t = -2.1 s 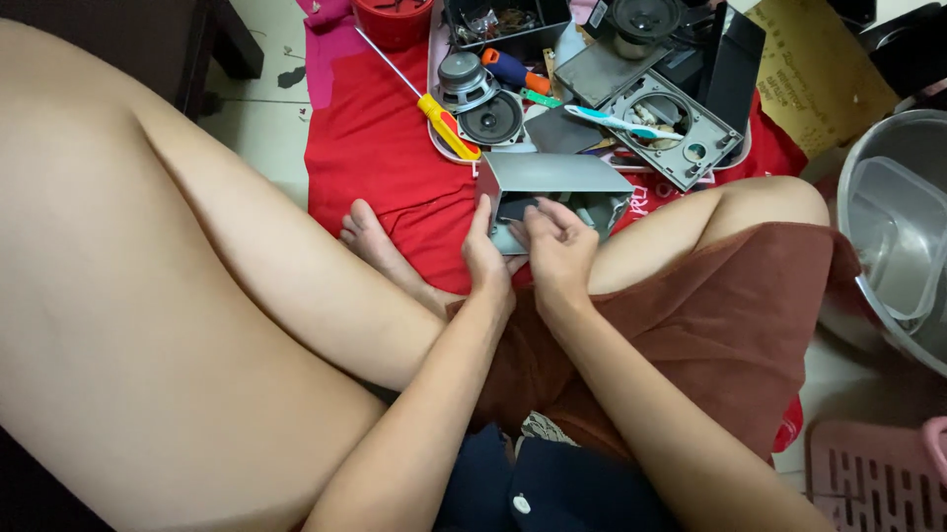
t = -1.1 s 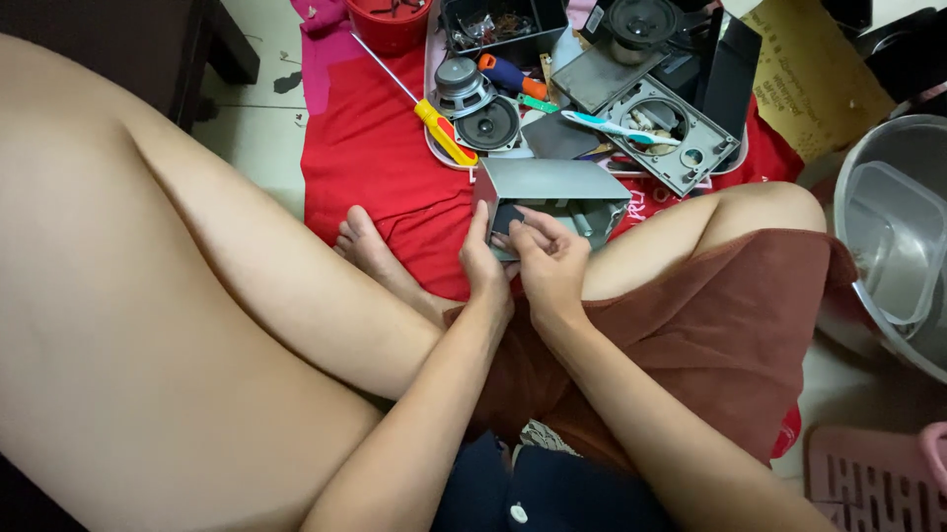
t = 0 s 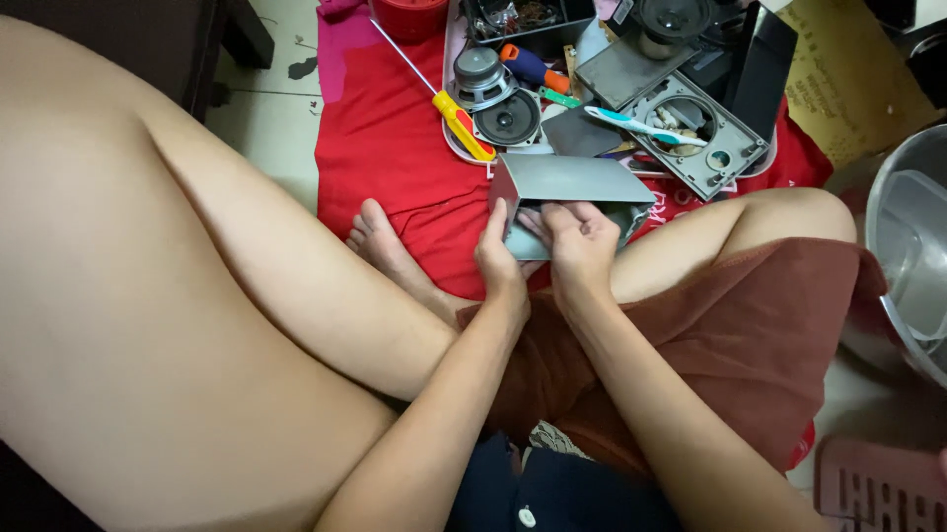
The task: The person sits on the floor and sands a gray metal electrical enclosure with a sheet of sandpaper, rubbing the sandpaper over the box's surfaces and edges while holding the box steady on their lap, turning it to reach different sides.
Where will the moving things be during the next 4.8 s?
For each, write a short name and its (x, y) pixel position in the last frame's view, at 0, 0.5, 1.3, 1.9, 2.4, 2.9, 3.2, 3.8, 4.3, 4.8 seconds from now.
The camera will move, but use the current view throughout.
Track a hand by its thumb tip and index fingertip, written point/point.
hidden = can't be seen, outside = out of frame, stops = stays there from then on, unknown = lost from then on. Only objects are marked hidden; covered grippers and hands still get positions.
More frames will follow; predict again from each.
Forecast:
right hand: (544, 205)/(546, 199) (532, 208)/(532, 203) (546, 205)/(548, 196) (553, 207)/(561, 189) (569, 201)/(577, 182) (577, 205)/(587, 184) (588, 202)/(596, 180) (585, 204)/(592, 187) (568, 206)/(568, 197) (589, 204)/(592, 192)

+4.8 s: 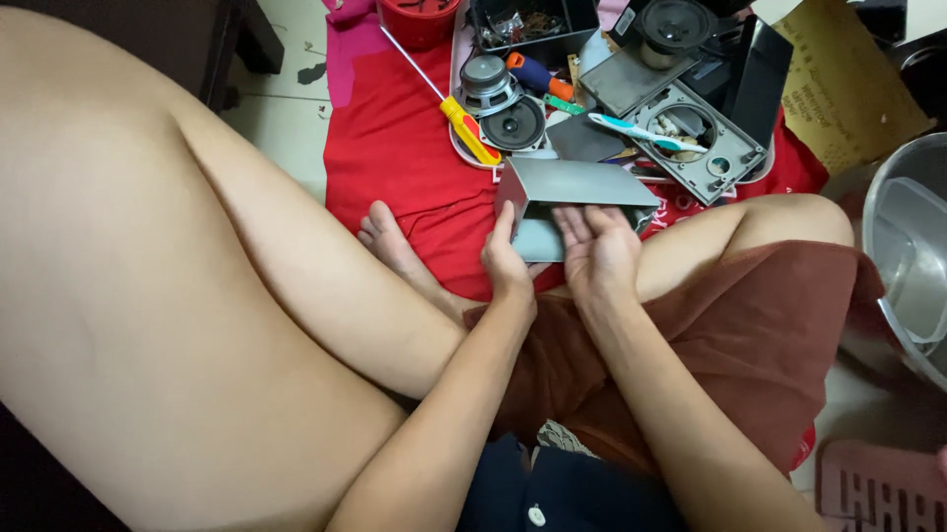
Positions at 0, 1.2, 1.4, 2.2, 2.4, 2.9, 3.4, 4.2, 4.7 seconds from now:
right hand: (592, 206)/(595, 195) (575, 210)/(581, 209) (576, 207)/(575, 207) (596, 204)/(600, 189) (597, 209)/(602, 188) (575, 203)/(576, 189) (586, 206)/(592, 187) (592, 215)/(600, 191) (585, 207)/(587, 208)

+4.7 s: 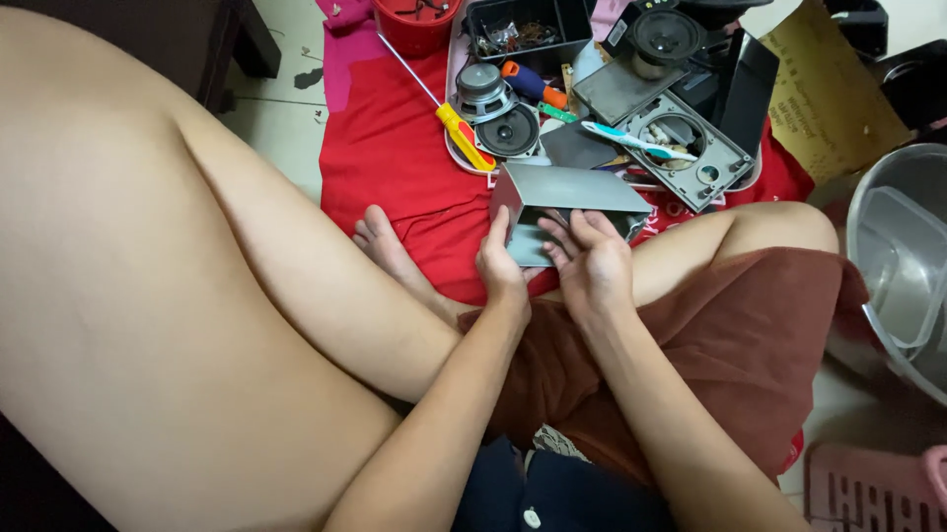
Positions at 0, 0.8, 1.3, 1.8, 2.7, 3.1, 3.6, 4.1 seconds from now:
gray metal enclosure: (570, 211) (568, 211) (561, 207) (571, 227) stops
left hand: (501, 203)/(508, 223) (509, 173)/(511, 203) (484, 201)/(507, 227) (501, 214)/(484, 207) (538, 213)/(538, 206) stops
right hand: (578, 210)/(579, 211) (596, 208)/(604, 213) (560, 204)/(564, 197) (557, 213)/(555, 206) (560, 211)/(568, 198) (569, 207)/(580, 197) (565, 211)/(571, 199) (567, 208)/(572, 196)

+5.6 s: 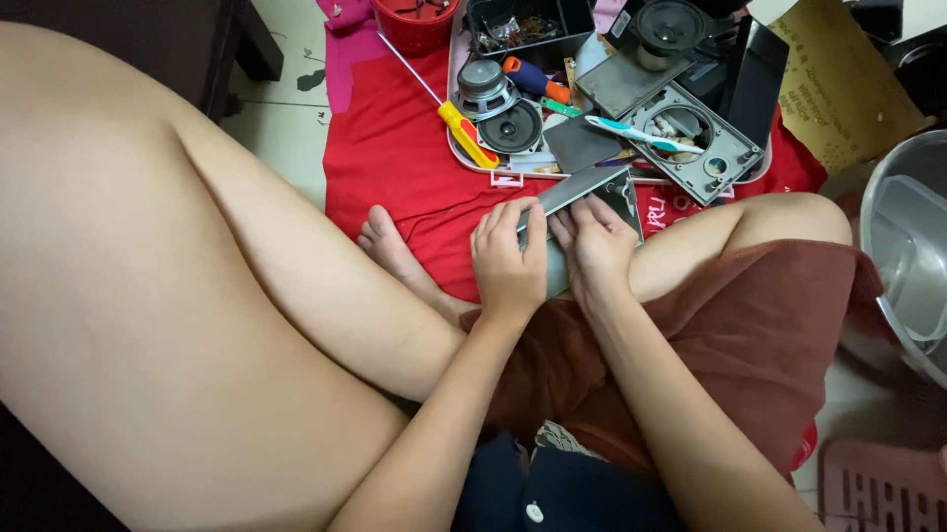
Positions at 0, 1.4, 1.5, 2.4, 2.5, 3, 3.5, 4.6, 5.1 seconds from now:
dark sandpaper piece with yellow backing: (576, 208) (596, 197) (595, 198) (560, 216) (566, 212) (568, 214) (580, 213) hidden (575, 219)
right hand: (578, 200)/(579, 188) (611, 199)/(616, 184) (611, 200)/(614, 185) (572, 208)/(568, 202) (584, 207)/(577, 199) (576, 209)/(570, 206) (596, 207)/(596, 199) (545, 224)/(538, 223) (591, 213)/(584, 212)

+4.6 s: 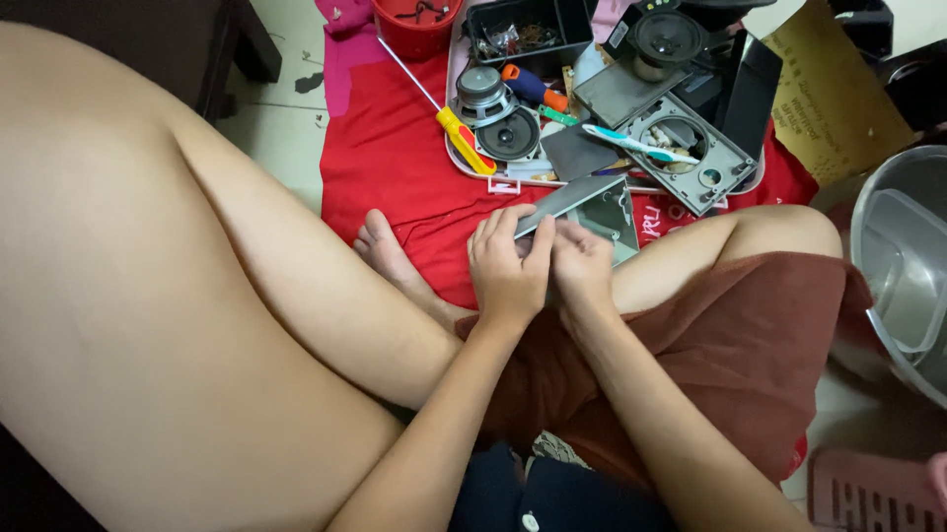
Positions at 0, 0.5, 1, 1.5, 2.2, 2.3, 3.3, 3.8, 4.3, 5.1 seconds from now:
gray metal enclosure: (567, 236) (568, 238) (568, 237) (566, 238) (567, 240) (565, 241) (571, 234) (525, 235) (493, 229) (496, 222)
dark sandpaper piece with yellow backing: hidden (577, 222) (570, 221) (575, 220) (580, 220) (584, 219) (702, 174) (625, 223) (559, 239) (524, 250)
left hand: (552, 221)/(537, 213) (555, 224)/(540, 215) (554, 221)/(539, 212) (552, 223)/(539, 216) (554, 225)/(541, 217) (554, 226)/(541, 218) (536, 275)/(496, 247) (512, 215)/(424, 194) (544, 174)/(450, 189) (472, 176)/(445, 188)
right hand: (546, 226)/(539, 225) (593, 217)/(585, 216) (580, 215)/(574, 213) (592, 212)/(585, 207) (586, 217)/(587, 208) (597, 216)/(599, 207) (728, 200)/(739, 179) (633, 232)/(649, 207) (531, 240)/(548, 226) (533, 246)/(543, 238)

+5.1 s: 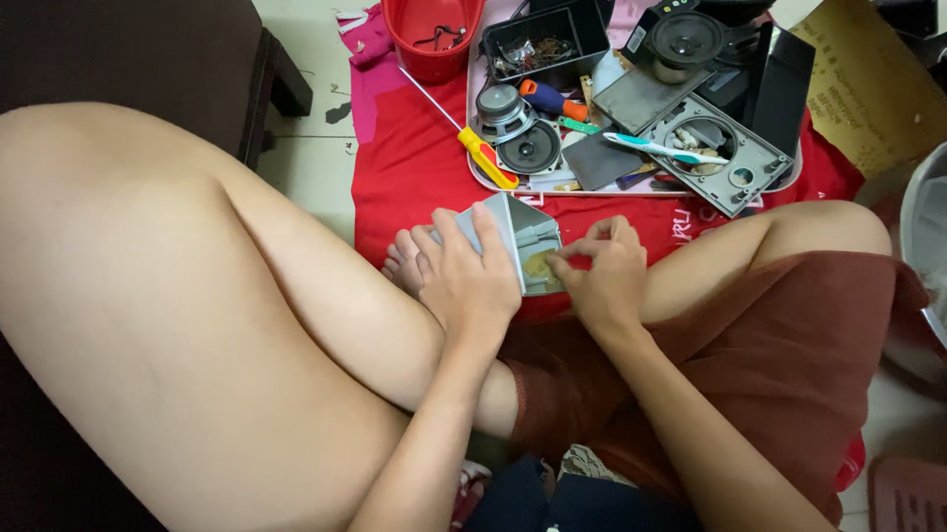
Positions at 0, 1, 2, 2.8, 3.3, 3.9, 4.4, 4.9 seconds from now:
dark sandpaper piece with yellow backing: (542, 267) (536, 257) (536, 258) (540, 254) (552, 250) (563, 254) (559, 267) (554, 271)
left hand: (480, 204)/(457, 215) (487, 205)/(464, 220) (490, 205)/(466, 221) (490, 208)/(467, 225) (491, 208)/(468, 223) (488, 206)/(465, 222) (490, 206)/(467, 221) (492, 213)/(474, 226)
right hand: (551, 263)/(560, 255) (542, 256)/(545, 246) (544, 258)/(551, 248) (552, 255)/(559, 244) (568, 250)/(573, 247) (579, 253)/(585, 248) (580, 273)/(582, 261) (574, 277)/(577, 269)

